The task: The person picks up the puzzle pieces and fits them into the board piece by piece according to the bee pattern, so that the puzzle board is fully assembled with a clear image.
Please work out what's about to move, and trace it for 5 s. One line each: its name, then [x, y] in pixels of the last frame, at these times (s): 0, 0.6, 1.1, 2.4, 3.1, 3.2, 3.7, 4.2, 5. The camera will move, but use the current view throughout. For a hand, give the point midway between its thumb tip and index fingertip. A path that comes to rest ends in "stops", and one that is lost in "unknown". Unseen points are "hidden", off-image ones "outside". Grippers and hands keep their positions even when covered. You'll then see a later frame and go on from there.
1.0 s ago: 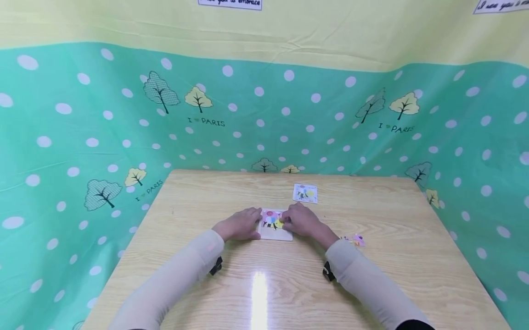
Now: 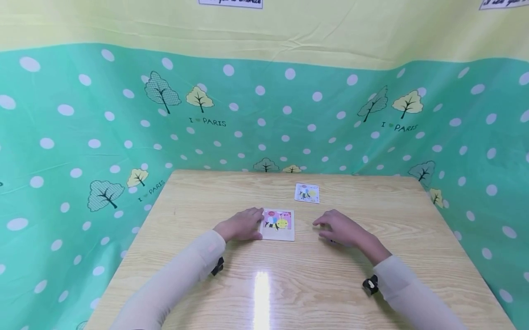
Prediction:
pink corner puzzle piece: [331, 240] [330, 240] [330, 240] [277, 232] [267, 230] stops
right hand: [314, 231] [327, 241] [327, 242] [273, 233] [263, 233] [263, 234] [263, 235] [265, 234] [299, 228]

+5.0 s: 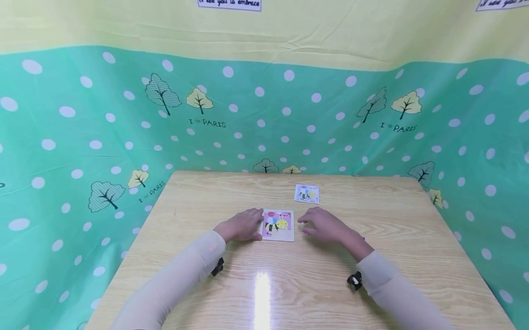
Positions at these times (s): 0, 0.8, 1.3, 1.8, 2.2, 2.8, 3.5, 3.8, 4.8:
pink puzzle piece with bee stripes: [345, 242] [345, 242] [346, 242] [344, 241] [338, 238] [317, 234] [292, 232] [282, 232] [278, 232]
right hand: [298, 228] [337, 236] [345, 244] [342, 243] [336, 241] [313, 237] [287, 233] [279, 233] [271, 235]

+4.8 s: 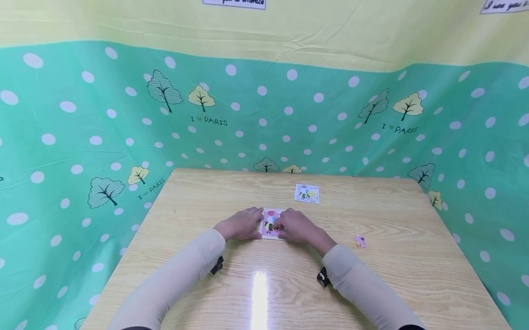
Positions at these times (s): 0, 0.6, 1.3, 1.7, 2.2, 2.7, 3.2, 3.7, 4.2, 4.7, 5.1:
right hand: [272, 234] [273, 234] [272, 233] [274, 233] [303, 234] [334, 235] [356, 242] [363, 248] [362, 245] [362, 244] [357, 244]

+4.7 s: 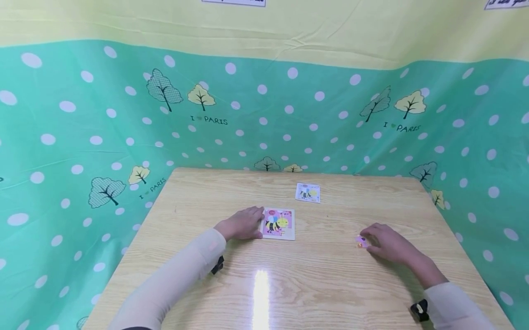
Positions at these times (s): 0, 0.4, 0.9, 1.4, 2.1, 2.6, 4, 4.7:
pink puzzle piece with orange and dark spots: [363, 241] [362, 242] [357, 242] [352, 242] [331, 226] [313, 226] [286, 232] [286, 233]
right hand: [363, 243] [359, 244] [353, 245] [349, 243] [327, 230] [309, 229] [282, 235] [281, 236]

